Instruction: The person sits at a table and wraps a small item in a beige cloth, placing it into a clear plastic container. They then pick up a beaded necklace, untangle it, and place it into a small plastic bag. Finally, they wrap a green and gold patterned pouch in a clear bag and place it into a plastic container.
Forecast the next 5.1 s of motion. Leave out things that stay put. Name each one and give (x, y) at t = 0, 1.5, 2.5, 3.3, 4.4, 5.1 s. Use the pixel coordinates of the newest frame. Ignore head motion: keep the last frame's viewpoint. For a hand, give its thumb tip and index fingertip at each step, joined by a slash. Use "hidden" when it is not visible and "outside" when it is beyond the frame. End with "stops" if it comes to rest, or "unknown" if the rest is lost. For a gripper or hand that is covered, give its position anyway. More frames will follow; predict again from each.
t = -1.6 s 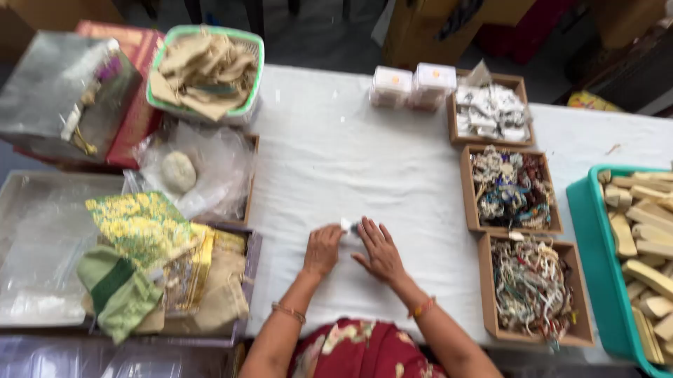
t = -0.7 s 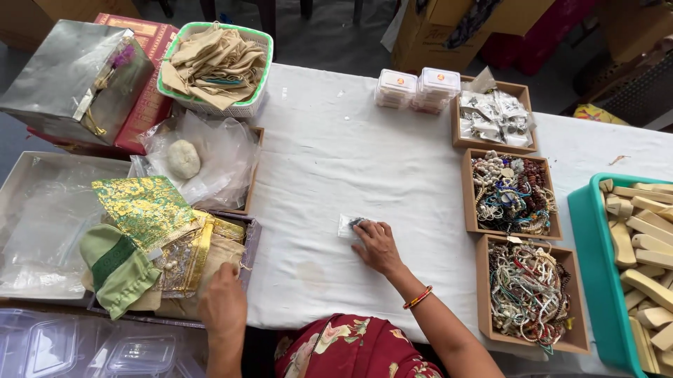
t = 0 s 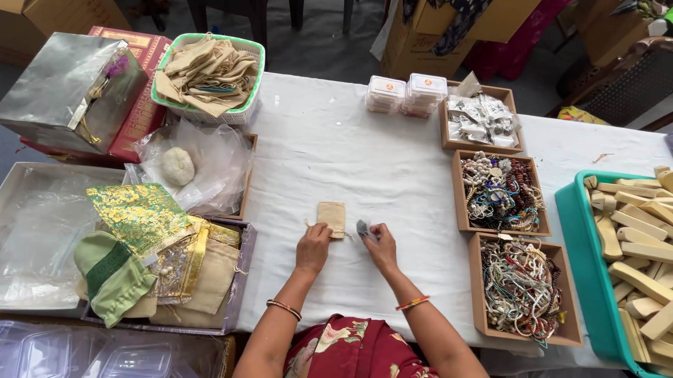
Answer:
small clear bag of beads: (365, 230) (356, 253) (359, 258) (355, 249) (363, 250) (367, 247)
small beige cloth pouch: (331, 218) (342, 224) (349, 226) (358, 221) stops
left hand: (329, 237)/(330, 232) (347, 248)/(350, 241) (355, 250)/(360, 241) (346, 242)/(342, 229) (350, 243)/(351, 225) (366, 243)/(366, 236)
right hand: (364, 235)/(375, 231) (356, 245)/(356, 241) (360, 245)/(365, 240) (361, 237)/(369, 234) (369, 243)/(377, 242) (371, 245)/(374, 242)

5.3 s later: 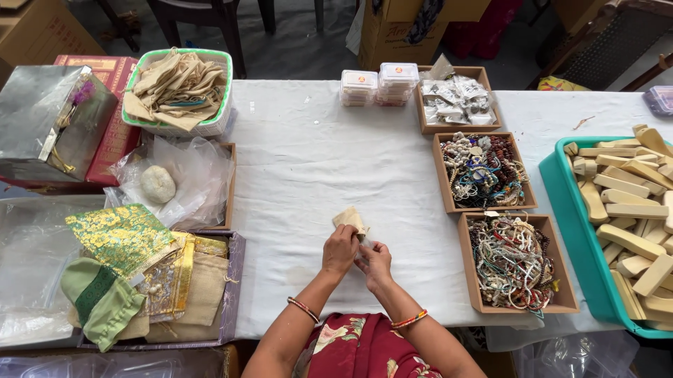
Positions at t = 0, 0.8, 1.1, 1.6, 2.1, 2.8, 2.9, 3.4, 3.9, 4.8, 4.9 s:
small clear bag of beads: (360, 253) (345, 256) (346, 253) hidden hidden hidden hidden hidden hidden hidden hidden
left hand: (355, 235)/(355, 232) (340, 246)/(347, 248) (341, 248)/(347, 249) (342, 244)/(340, 241) (342, 248)/(342, 240) (345, 246)/(345, 240) (345, 246)/(344, 241) (338, 249)/(339, 244) (341, 243)/(341, 235) (338, 248)/(338, 243) (337, 246)/(337, 242)
right hand: (362, 244)/(370, 241) (353, 253)/(348, 245) (354, 242)/(350, 235) (353, 239)/(352, 231) (351, 239)/(349, 234) (351, 251)/(351, 238) (350, 252)/(351, 239) (347, 245)/(347, 237) (352, 242)/(351, 234) (343, 253)/(337, 229) (345, 255)/(339, 233)

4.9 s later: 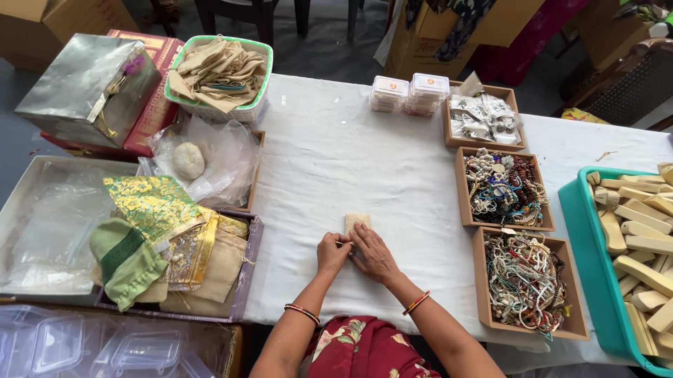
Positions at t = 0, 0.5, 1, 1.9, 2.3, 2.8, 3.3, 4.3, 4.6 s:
small beige cloth pouch: (356, 226) (358, 251) (354, 229) (360, 230) (355, 233) stops
left hand: (348, 242)/(348, 239) (352, 231)/(347, 232) (339, 249)/(342, 246) (356, 226)/(353, 225) (351, 243)/(346, 239) (350, 239)/(338, 230) (344, 252)/(344, 245) (338, 253)/(347, 248) (344, 243)/(349, 238)
right hand: (355, 252)/(352, 229) (359, 236)/(357, 235) (368, 254)/(358, 241) (362, 230)/(362, 226) (360, 246)/(358, 242) (370, 254)/(372, 243) (354, 239)/(354, 237) (354, 246)/(357, 244) (358, 262)/(355, 257)

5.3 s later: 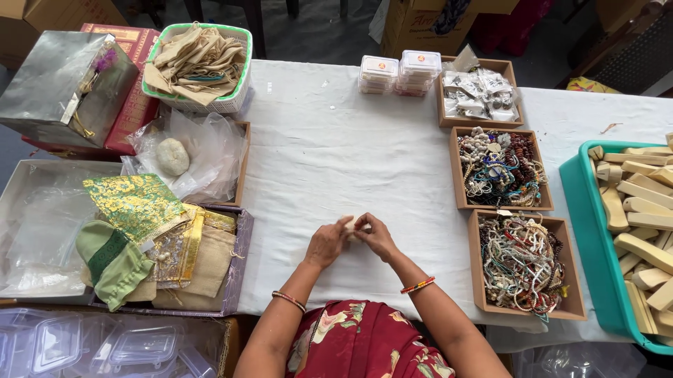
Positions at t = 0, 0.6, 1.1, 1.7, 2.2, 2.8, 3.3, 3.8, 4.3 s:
small beige cloth pouch: (351, 228) (356, 227) (346, 234) (343, 251) (366, 236) (363, 235) (366, 236) (379, 231) (349, 226)
clear plastic container with hinged lid: hidden hidden hidden hidden hidden (134, 344) (168, 260) (326, 231) (338, 238)
left hand: (347, 234)/(352, 215) (352, 229)/(338, 211) (344, 226)/(340, 224) (338, 234)/(334, 240) (99, 327)/(65, 334) (137, 336)/(92, 344) (212, 285)/(208, 267) (310, 239)/(313, 235) (333, 257)/(333, 250)
right hand: (355, 231)/(357, 225) (362, 234)/(365, 230) (354, 240)/(350, 230) (344, 244)/(345, 236) (369, 227)/(371, 224) (366, 227)/(369, 223) (369, 228)/(372, 224) (383, 224)/(390, 220) (351, 233)/(358, 226)

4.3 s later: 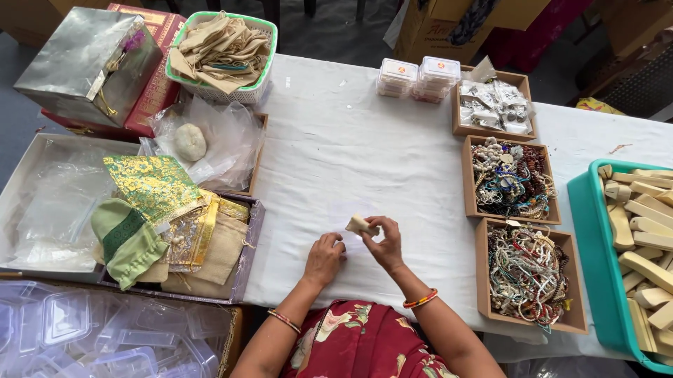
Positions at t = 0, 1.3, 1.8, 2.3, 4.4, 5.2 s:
small beige cloth pouch: (361, 226) (357, 246) (356, 253) (360, 251) hidden hidden
clear plastic container with hinged lid: (348, 237) (358, 234) (358, 244) (361, 243) (402, 87) (403, 60)
left hand: (342, 256)/(342, 249) (355, 247)/(353, 234) (350, 242)/(345, 240) (348, 247)/(347, 239) unknown
right hand: (362, 233)/(370, 227) (362, 246)/(360, 235) (365, 244)/(366, 240) (365, 242)/(375, 233) (404, 106)/(405, 71) (373, 134)/(377, 108)

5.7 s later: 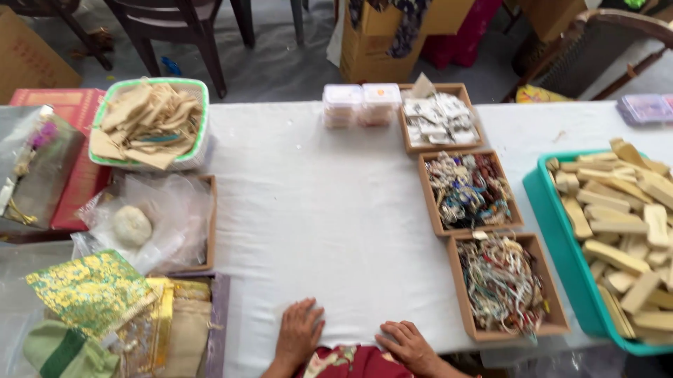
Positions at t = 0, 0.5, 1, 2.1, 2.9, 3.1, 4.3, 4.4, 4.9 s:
dark red beaded necklace: hidden hidden hidden (361, 261) (337, 256) (327, 256) (339, 265) (342, 261) (333, 260)
left hand: (322, 322)/(319, 308) (307, 298)/(299, 285) (307, 301)/(299, 288) (305, 304)/(298, 291) (306, 268)/(297, 254) (312, 273)/(306, 254) (317, 280)/(307, 278) (311, 273)/(302, 273) (320, 278)/(312, 266)
right hand: (385, 353)/(378, 336) (514, 272)/(515, 274) (497, 249)/(501, 249) (419, 242)/(429, 226) (370, 267)/(375, 260) (348, 264)/(349, 249) (368, 249)/(370, 241) (378, 259)/(382, 251) (356, 273)/(357, 255)

